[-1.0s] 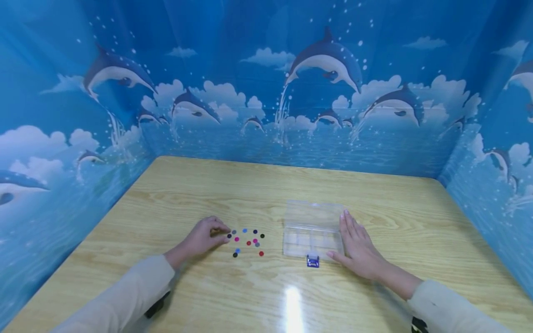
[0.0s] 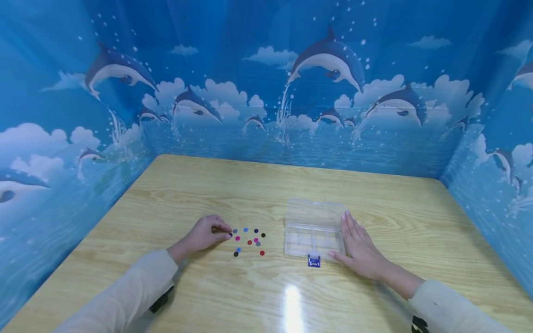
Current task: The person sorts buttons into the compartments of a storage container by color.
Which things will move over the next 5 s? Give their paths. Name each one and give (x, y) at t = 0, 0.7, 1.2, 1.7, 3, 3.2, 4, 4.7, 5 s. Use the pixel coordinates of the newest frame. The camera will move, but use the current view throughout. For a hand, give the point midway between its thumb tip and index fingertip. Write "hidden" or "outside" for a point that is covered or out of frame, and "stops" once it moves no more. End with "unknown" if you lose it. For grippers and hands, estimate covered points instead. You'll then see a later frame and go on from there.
dark navy button: (231, 234) (229, 236) (230, 236) (234, 230) (254, 228) (257, 226) (270, 223) (279, 225) (284, 225)
left hand: (229, 235) (227, 238) (226, 239) (229, 233) (249, 229) (253, 228) (266, 224) (276, 225) (282, 225)

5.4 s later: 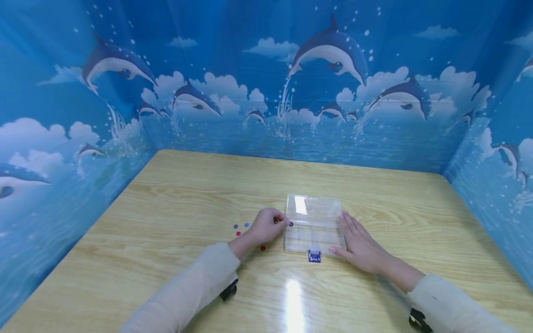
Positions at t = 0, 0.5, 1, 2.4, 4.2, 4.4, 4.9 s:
left hand: (288, 224) (290, 226) (288, 222) (270, 212) (258, 226) stops

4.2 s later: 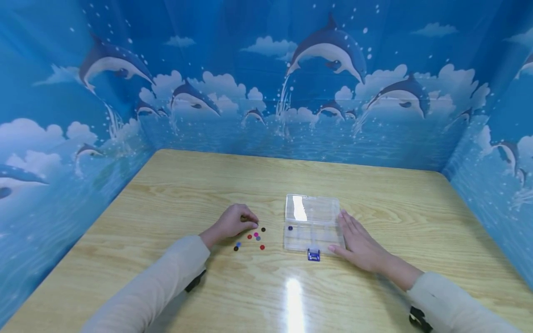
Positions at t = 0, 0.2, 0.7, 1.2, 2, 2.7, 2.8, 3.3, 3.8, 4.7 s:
dark navy button: (256, 226) (256, 226) (256, 225) (256, 224) (259, 219) (267, 218) (269, 218) (277, 220) (285, 221) (293, 225)
left hand: (258, 225) (257, 226) (256, 226) (255, 222) (256, 218) (265, 218) (266, 217) (275, 219) (284, 221) (291, 224)

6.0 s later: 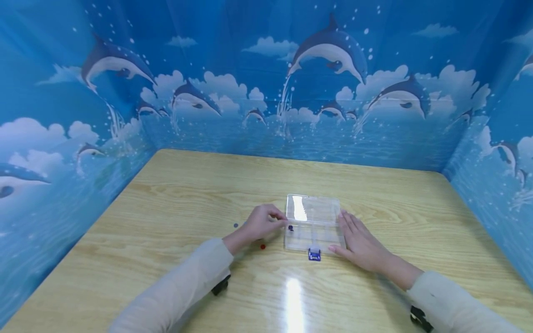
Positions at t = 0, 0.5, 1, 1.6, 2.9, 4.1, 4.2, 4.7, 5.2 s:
left hand: (287, 223) (281, 226) (276, 230) (271, 237) (265, 248) (262, 248) (262, 247) (263, 241) (263, 237)

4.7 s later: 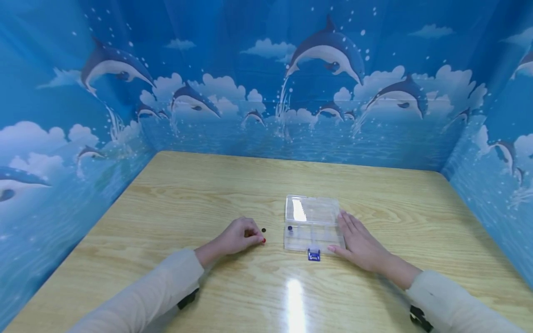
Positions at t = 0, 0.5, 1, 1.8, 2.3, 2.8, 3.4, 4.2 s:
red button: (264, 240) (265, 238) (270, 233) (277, 231) (282, 227) (290, 225) (300, 225) (309, 227)
left hand: (262, 241) (263, 238) (267, 234) (273, 231) (278, 227) (287, 226) (296, 226) (305, 226)

